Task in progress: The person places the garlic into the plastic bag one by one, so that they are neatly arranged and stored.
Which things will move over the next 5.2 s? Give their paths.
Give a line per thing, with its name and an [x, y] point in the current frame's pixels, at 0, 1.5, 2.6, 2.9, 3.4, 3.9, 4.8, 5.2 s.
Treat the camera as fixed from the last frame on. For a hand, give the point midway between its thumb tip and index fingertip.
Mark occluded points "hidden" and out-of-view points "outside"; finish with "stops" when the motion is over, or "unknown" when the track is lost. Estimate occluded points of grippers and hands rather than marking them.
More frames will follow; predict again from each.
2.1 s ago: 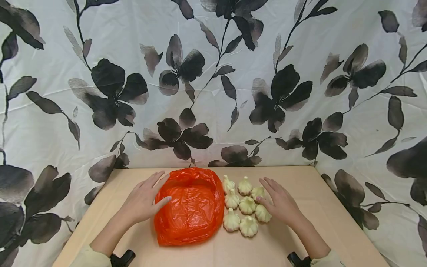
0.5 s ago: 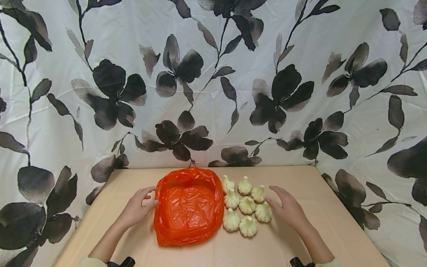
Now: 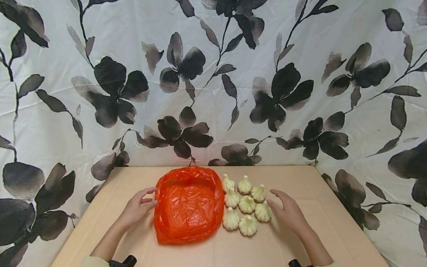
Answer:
white garlic bulb: [263, 212] [263, 212] [264, 200] [263, 194] [257, 189] [250, 186] [226, 185] [218, 186]
left hand: [154, 198] [155, 203] [163, 200] [163, 202] [161, 200] stops
right hand: [269, 197] [263, 202] [266, 192] [265, 187] [259, 181] [251, 178] [226, 177] [217, 179]

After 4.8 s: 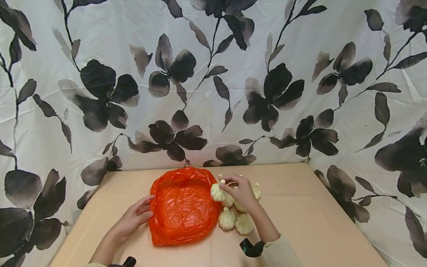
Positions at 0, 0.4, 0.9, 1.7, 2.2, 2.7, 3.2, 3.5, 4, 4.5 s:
white garlic bulb: [218, 192] [210, 193] [204, 194] [188, 203] [176, 212] [172, 218] stops
right hand: [219, 184] [209, 185] [202, 187] [185, 196] [171, 204] [166, 212] [167, 214] [167, 213] [171, 206] [177, 202]

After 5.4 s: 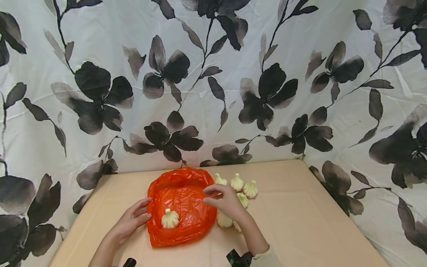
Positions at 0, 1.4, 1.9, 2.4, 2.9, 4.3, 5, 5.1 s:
white garlic bulb: [238, 225] [238, 225] [238, 225] [238, 225] [240, 222] [232, 210] [224, 201] [223, 200]
right hand: [201, 197] [239, 206] [241, 212] [239, 214] [239, 215] [230, 199] [221, 190] [220, 190]

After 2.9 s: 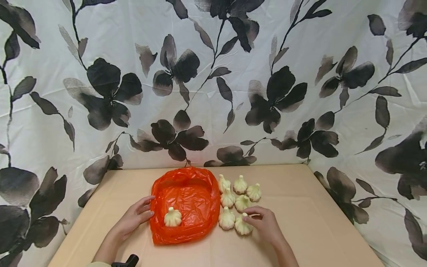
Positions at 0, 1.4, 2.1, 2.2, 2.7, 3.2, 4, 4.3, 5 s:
white garlic bulb: [244, 225] [236, 211] [229, 201] [228, 201] [223, 200] [216, 197] [206, 196] [204, 196] [194, 192]
right hand: [242, 217] [234, 200] [225, 191] [224, 191] [220, 189] [214, 187] [204, 187] [201, 187] [191, 184]

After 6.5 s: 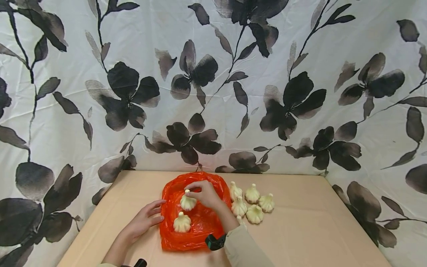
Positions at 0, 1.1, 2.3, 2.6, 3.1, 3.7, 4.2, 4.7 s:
white garlic bulb: [188, 202] [179, 209] stops
right hand: [183, 193] [174, 202] [175, 203] [180, 201] [197, 199] [212, 199] [221, 200] [226, 207]

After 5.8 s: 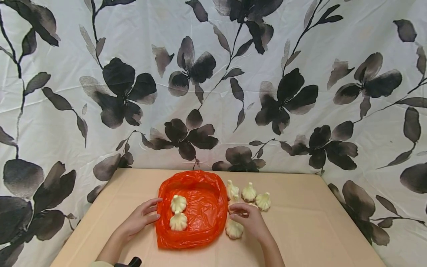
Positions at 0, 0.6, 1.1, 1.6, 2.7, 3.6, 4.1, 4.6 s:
white garlic bulb: [234, 228] [234, 228] [234, 227] [233, 225] [214, 203] [200, 198] [197, 194] [193, 193]
right hand: [229, 214] [232, 218] [232, 218] [231, 215] [211, 195] [196, 190] [193, 186] [189, 185]

